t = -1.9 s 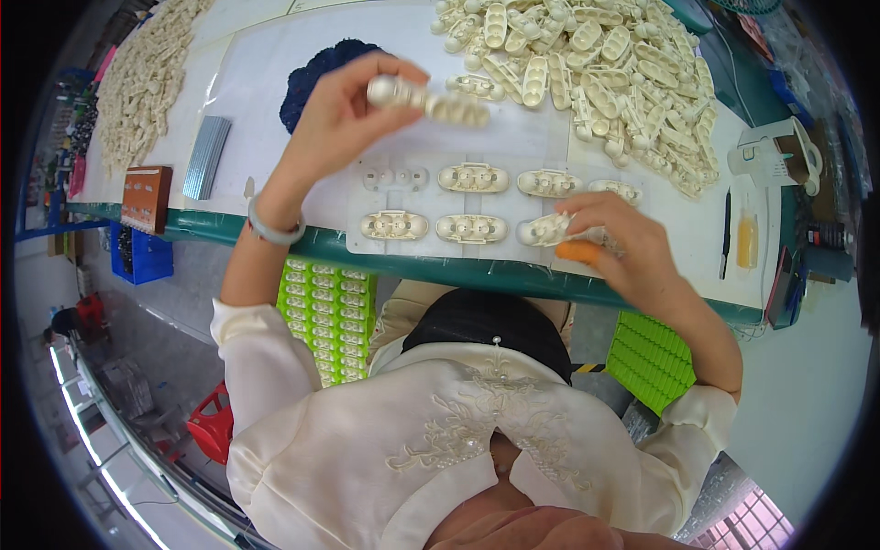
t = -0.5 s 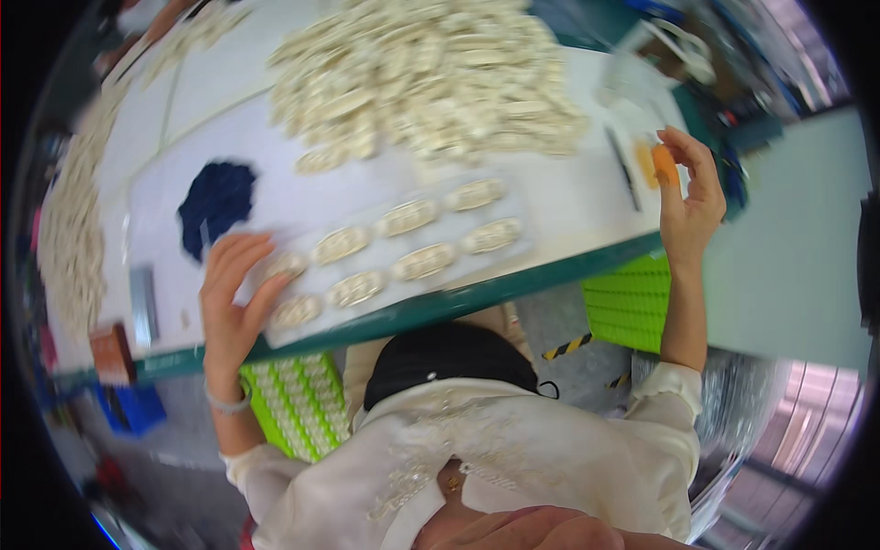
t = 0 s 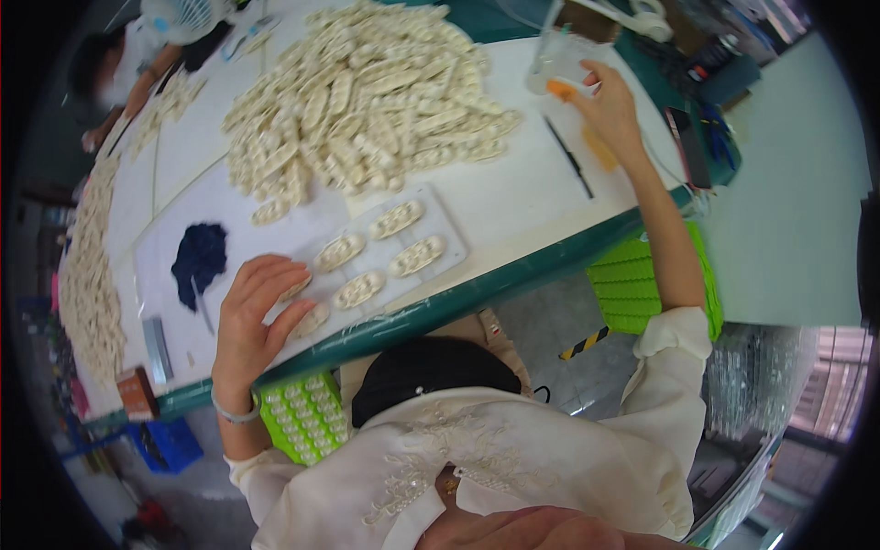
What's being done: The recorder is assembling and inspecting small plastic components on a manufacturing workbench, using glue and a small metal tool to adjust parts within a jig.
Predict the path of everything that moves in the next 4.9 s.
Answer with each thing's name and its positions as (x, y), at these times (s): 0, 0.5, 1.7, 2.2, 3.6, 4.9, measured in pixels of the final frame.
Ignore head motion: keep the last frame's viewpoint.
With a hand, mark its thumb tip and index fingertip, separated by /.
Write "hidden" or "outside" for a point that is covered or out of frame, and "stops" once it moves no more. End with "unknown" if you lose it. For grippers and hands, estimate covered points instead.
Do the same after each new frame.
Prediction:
cream plastic pod component: (293, 286) (242, 309) (252, 310) (257, 307) (259, 306) (250, 309)
clear glue bottle with needle tip: (547, 71) (570, 73) (409, 147) (322, 220) (302, 280) (372, 276)
left hand: (308, 308)/(302, 276) (257, 320)/(244, 299) (269, 332)/(229, 295) (266, 323)/(241, 296) (267, 323)/(245, 297) (258, 331)/(237, 306)
right hand: (568, 97)/(586, 69) (576, 59)/(568, 43) (441, 126)/(407, 117) (307, 222)/(320, 183) (294, 301)/(282, 260) (342, 256)/(361, 241)

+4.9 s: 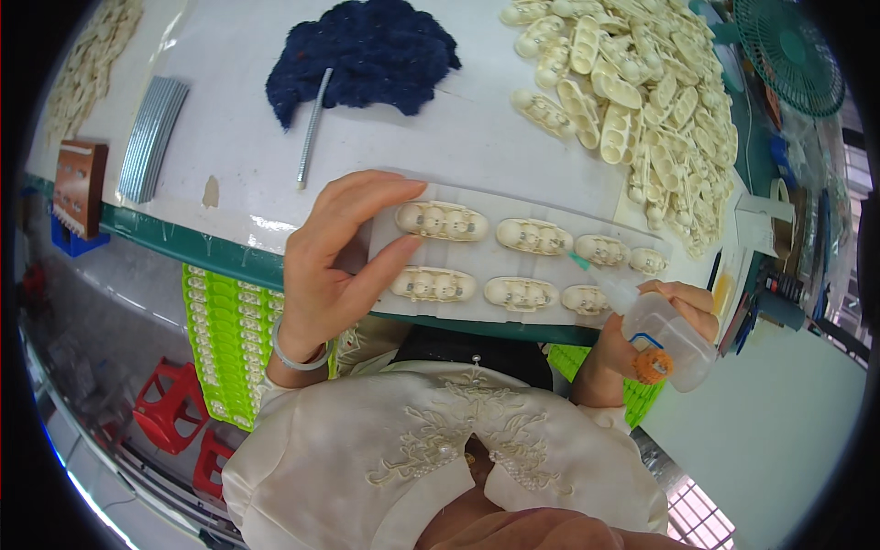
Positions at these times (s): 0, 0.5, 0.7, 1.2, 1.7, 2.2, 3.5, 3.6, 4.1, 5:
clear glue bottle with needle tip: (663, 337) (645, 334) (666, 341) (665, 341) (672, 341) (679, 343) (698, 351) (693, 351) (702, 358) (546, 372)
left hand: (407, 244)/(413, 193) (282, 219)/(265, 179) (250, 239)/(265, 204) (197, 307)/(273, 313) (232, 248)/(259, 284) (219, 225)/(244, 219) (177, 241)/(233, 292) (175, 240)/(230, 290) (181, 239)/(234, 286) (229, 235)/(282, 284)
right hand: (647, 291)/(669, 297) (606, 313)/(653, 301) (651, 315)/(670, 311) (653, 318)/(666, 306) (660, 306)/(678, 310) (673, 336)/(680, 313) (688, 334)/(701, 323) (691, 330)/(702, 321) (701, 348)/(705, 333) (531, 367)/(547, 355)

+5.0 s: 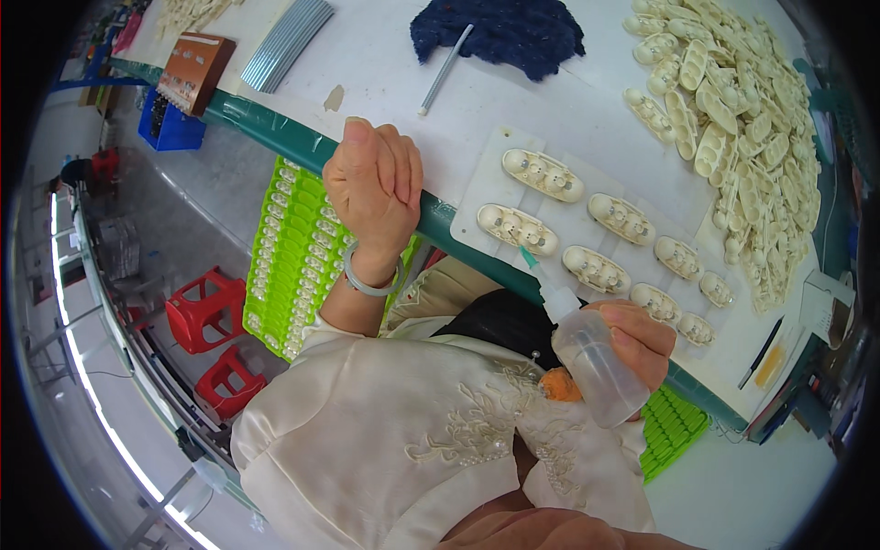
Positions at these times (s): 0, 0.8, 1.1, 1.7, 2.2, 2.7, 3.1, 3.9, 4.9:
clear glue bottle with needle tip: (595, 360) (618, 364) (574, 367) (611, 356) (658, 390) (660, 381) (670, 387) (679, 390) (695, 403)
left hand: (347, 122)/(377, 187) (353, 123)/(377, 187) (297, 134)/(318, 171) (319, 94)/(337, 148) (353, 113)/(371, 169) (357, 116)/(377, 181) (308, 466)/(518, 443) (259, 462)/(559, 513) (289, 477)/(584, 518)
right hand: (581, 353)/(602, 340) (598, 364)/(628, 342) (559, 347)/(575, 323) (576, 342)/(635, 328) (618, 387)/(669, 370) (631, 383)/(682, 364) (640, 387)/(688, 371) (648, 369)/(693, 370) (686, 395)/(711, 384)

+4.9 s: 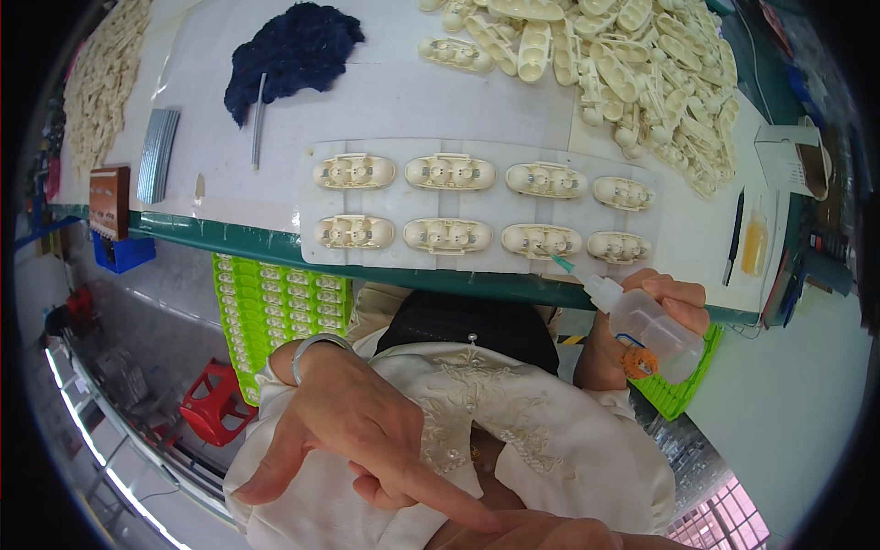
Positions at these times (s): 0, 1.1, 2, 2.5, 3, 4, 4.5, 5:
clear glue bottle with needle tip: (652, 331) (695, 334) (701, 339) (706, 337) (713, 307) (715, 300) (731, 303) (731, 300)
left hand: (209, 482)/(494, 508) (245, 505)/(501, 512) (198, 206)/(225, 235) (202, 204)/(228, 234) (208, 201)/(233, 234) (219, 205)/(240, 234) (212, 202)/(235, 234) (209, 194)/(232, 226)
right hand: (635, 326)/(666, 303) (694, 347)/(706, 304) (685, 367)/(717, 314) (683, 365)/(715, 314) (712, 312)/(723, 280) (710, 297)/(722, 270) (734, 324)/(740, 280) (741, 324)/(742, 268)

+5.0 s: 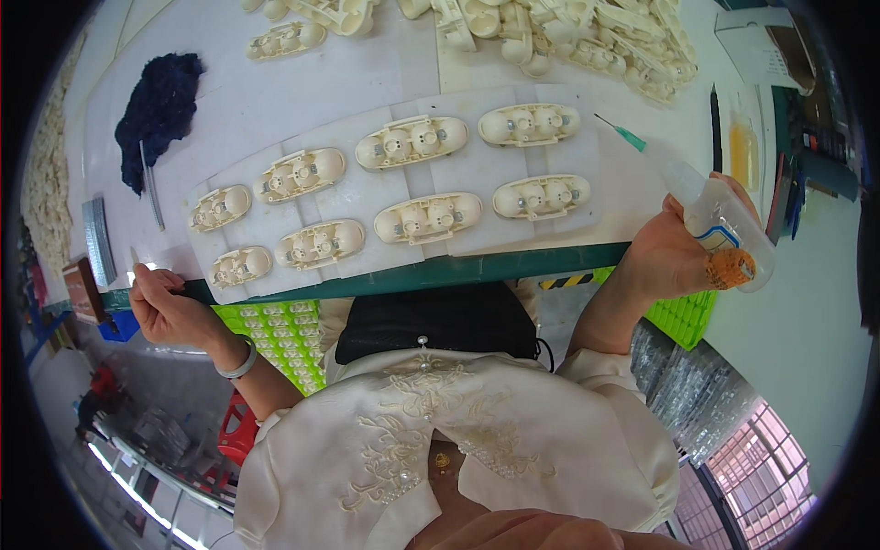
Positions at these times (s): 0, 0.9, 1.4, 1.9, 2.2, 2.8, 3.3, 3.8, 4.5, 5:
clear glue bottle with needle tip: (723, 231) (745, 247) (736, 242) (716, 352) outside (190, 41) (161, 17) (816, 236) (743, 53) (771, 70)
dark blue cloth: (158, 113) (158, 113) (158, 113) (158, 113) (188, 82) (184, 103) (189, 98) (177, 106) stops
thin metal rod with white tip: (150, 186) (150, 186) (150, 186) (150, 186) (150, 186) (150, 186) (150, 186) (150, 186) (150, 186) (169, 148)
right hand: (742, 265)/(731, 185) (711, 239)/(706, 162) (699, 220)/(703, 164) (723, 240)/(720, 164) (387, 1)/outside (212, 41)/(241, 2) outside (682, 148)/(718, 79) (706, 40)/(723, 39) (747, 118)/(760, 87)

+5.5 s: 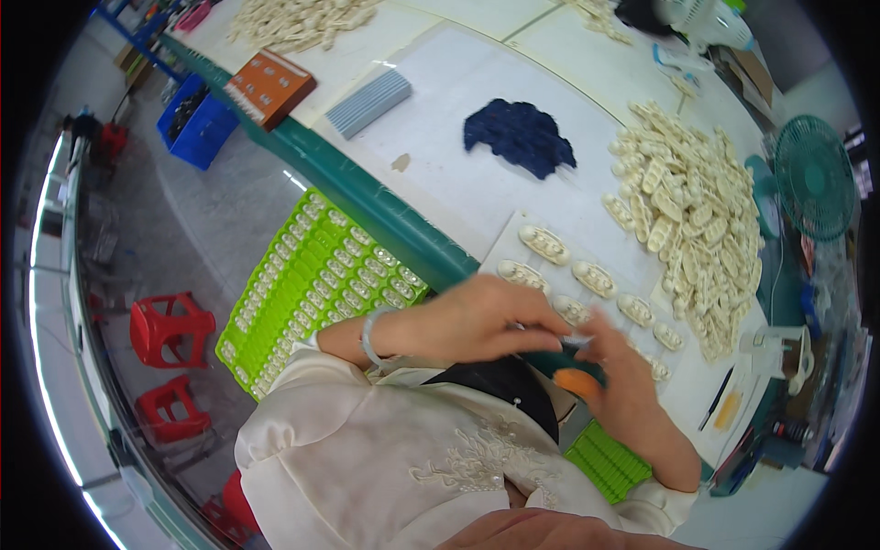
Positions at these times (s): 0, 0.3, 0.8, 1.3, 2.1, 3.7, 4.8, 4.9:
thin metal rod with white tip: (567, 338) (400, 210) (331, 136) (349, 135) (357, 142) (364, 169) (590, 397) (565, 402)
thin silver metal rod: hidden hidden hidden hidden (391, 113) (383, 138) (645, 401) (645, 405)
left hand: (545, 332)/(559, 314) (426, 215)/(404, 224) (344, 132)/(344, 145) (369, 133)/(362, 141) (371, 137)/(363, 150) (368, 169)/(372, 166) (607, 404)/(574, 454) (616, 413)/(586, 455)
right hand: (561, 376)/(599, 306) (517, 257)/(520, 202) (426, 90)/(423, 85) (428, 78)/(427, 78) (435, 83)/(430, 80) (412, 107)/(408, 107) (649, 407)/(662, 388) (659, 407)/(669, 393)

